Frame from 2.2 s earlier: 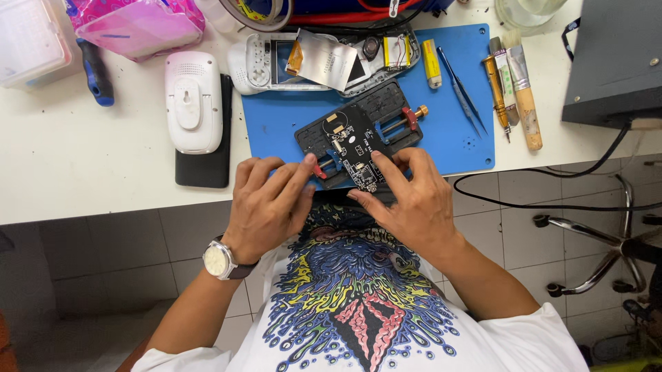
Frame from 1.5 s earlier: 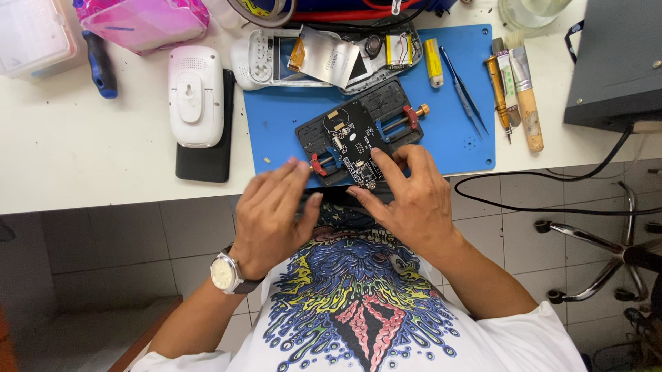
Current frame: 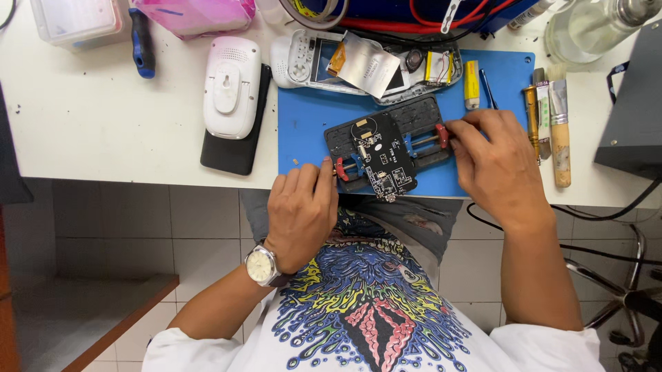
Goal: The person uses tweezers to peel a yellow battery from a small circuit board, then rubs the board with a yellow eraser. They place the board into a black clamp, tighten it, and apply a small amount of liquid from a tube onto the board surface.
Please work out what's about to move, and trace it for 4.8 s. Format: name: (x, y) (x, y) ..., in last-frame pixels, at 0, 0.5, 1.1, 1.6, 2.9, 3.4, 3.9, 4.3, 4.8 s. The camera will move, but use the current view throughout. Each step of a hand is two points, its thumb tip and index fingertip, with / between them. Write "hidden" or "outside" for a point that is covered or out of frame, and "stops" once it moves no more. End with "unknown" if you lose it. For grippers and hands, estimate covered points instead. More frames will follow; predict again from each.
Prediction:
black circuit board clamp with brass knobs: (389, 144) (404, 151) stops
small black circuit board: (383, 155) (398, 162) stops
left hand: (335, 177)/(330, 160) (341, 170)/(342, 154) (341, 169)/(342, 154) (336, 180)/(341, 163) (293, 149)/(291, 154) (282, 179)/(277, 186) (279, 181)/(282, 180) (312, 176)/(308, 163) (341, 167)/(338, 156)
right hand: (458, 138)/(450, 122) (473, 159)/(471, 142) (478, 158)/(475, 138) (455, 169)/(466, 138) (392, 193)/(403, 140) (360, 181)/(370, 138) (377, 165)/(388, 131) (495, 136)/(493, 119) (479, 151)/(473, 143)

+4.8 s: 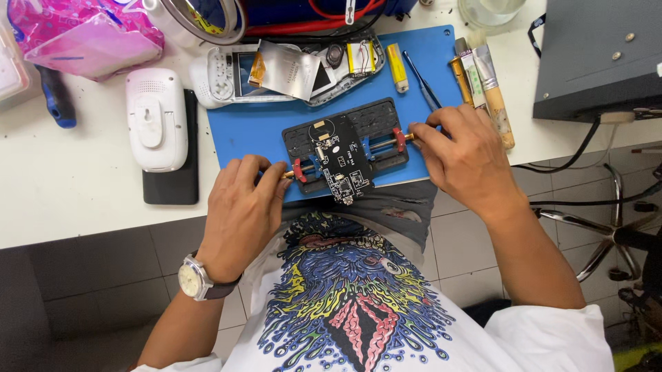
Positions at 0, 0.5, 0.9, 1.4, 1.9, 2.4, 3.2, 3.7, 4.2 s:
left hand: (287, 177)/(282, 166) (285, 175)/(281, 169) (285, 176)/(281, 170) (288, 177)/(283, 170) (288, 178)/(282, 171) (316, 205)/(281, 164) (310, 192)/(286, 166) stops
right hand: (420, 132)/(413, 126) (413, 140)/(414, 132) (432, 141)/(413, 125) (412, 133)/(411, 126) (410, 143)/(408, 117) (388, 185)/(412, 96) (380, 172)/(405, 111) (379, 166)/(413, 114) (381, 166)/(401, 102)

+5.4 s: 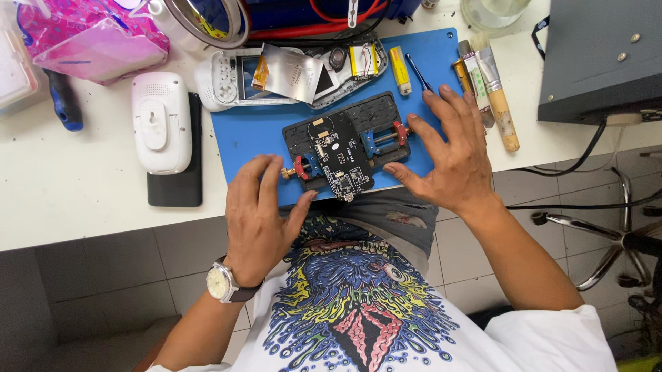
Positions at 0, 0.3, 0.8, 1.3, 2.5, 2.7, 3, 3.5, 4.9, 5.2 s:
left hand: (309, 190)/(286, 173) (310, 192)/(284, 166) (310, 192)/(278, 157) (311, 189)/(283, 159) (310, 188)/(288, 160) (308, 191)/(279, 160) (311, 192)/(293, 160) (310, 189)/(294, 157) (307, 182)/(279, 141) (308, 186)/(288, 146)
right hand: (383, 166)/(408, 118) (383, 166)/(409, 119) (383, 167)/(408, 117) (384, 163)/(414, 118) (342, 197)/(341, 194) (343, 194)/(344, 193) (360, 196)/(365, 169) (391, 171)/(407, 125) (386, 165)/(407, 121) (385, 166)/(407, 115)

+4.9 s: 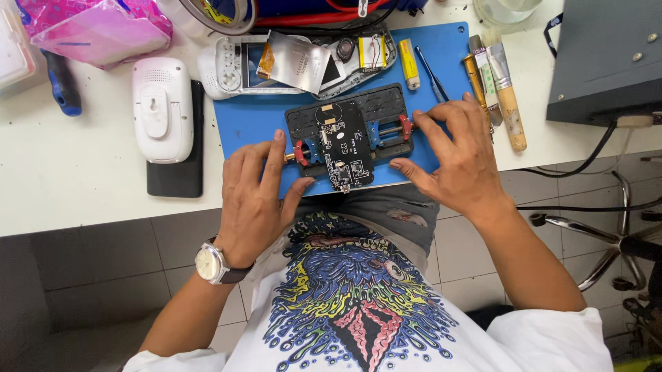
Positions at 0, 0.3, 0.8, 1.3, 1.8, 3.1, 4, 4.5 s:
left hand: (308, 174)/(282, 131) (310, 178)/(291, 137) (309, 178)/(294, 140) (310, 180)/(284, 137) (309, 178)/(293, 143) (312, 175)/(292, 139) (291, 163)/(279, 156) (285, 160)/(278, 154)
right hand: (390, 159)/(413, 115) (388, 161)/(413, 109) (387, 158)/(416, 116) (387, 161)/(414, 105) (389, 160)/(418, 123) (390, 159)/(417, 116) (420, 125)/(423, 111) (419, 124)/(420, 111)

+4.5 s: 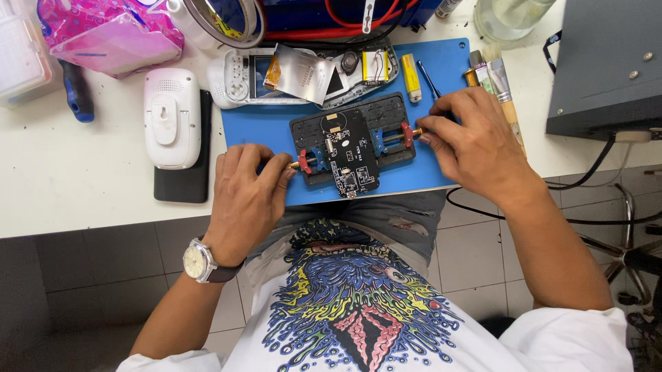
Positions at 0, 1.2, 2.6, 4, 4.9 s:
left hand: (290, 167)/(283, 161) (291, 169)/(285, 158) (290, 169)/(286, 157) (293, 169)/(282, 165) (319, 191)/(300, 144)
right hand: (421, 134)/(422, 122) (423, 131)/(420, 121) (421, 133)/(423, 120) (420, 132)/(419, 122) (409, 165)/(389, 122)

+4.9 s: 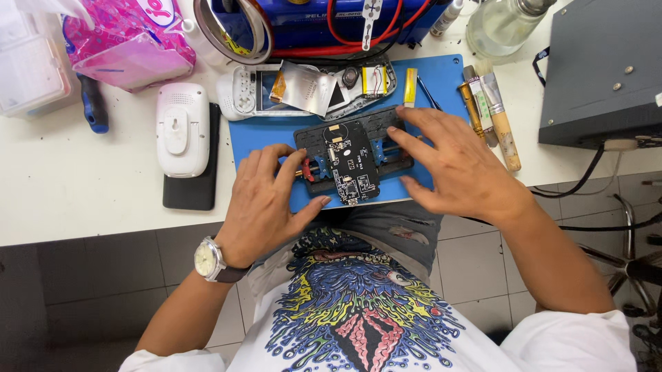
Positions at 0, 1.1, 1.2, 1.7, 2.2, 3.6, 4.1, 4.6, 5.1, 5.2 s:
black circuit board clamp with brass knobs: (355, 149) (356, 157) (355, 155) (358, 155) (360, 146) (329, 154) (352, 174) (357, 175) (367, 171) (367, 170)
small black circuit board: (351, 162) (350, 167) (350, 166) (351, 164) (353, 152) (321, 148) (349, 160) (359, 158) (369, 155) (368, 153)
left hand: (322, 197)/(304, 153) (316, 194)/(304, 159) (317, 193)/(305, 158) (313, 188)/(304, 153) (305, 169)/(286, 133) (295, 155)/(267, 100) (319, 154)/(327, 136) (337, 151)/(337, 121) (362, 163)/(348, 97) (366, 166)/(352, 98)
right hand: (408, 173)/(389, 132) (378, 186)/(373, 136) (377, 185)/(373, 135) (374, 184)/(376, 133) (367, 186)/(393, 134) (414, 139)/(414, 116) (387, 195)/(402, 123) (393, 194)/(401, 141) (401, 192)/(410, 144) (401, 193)/(410, 144)

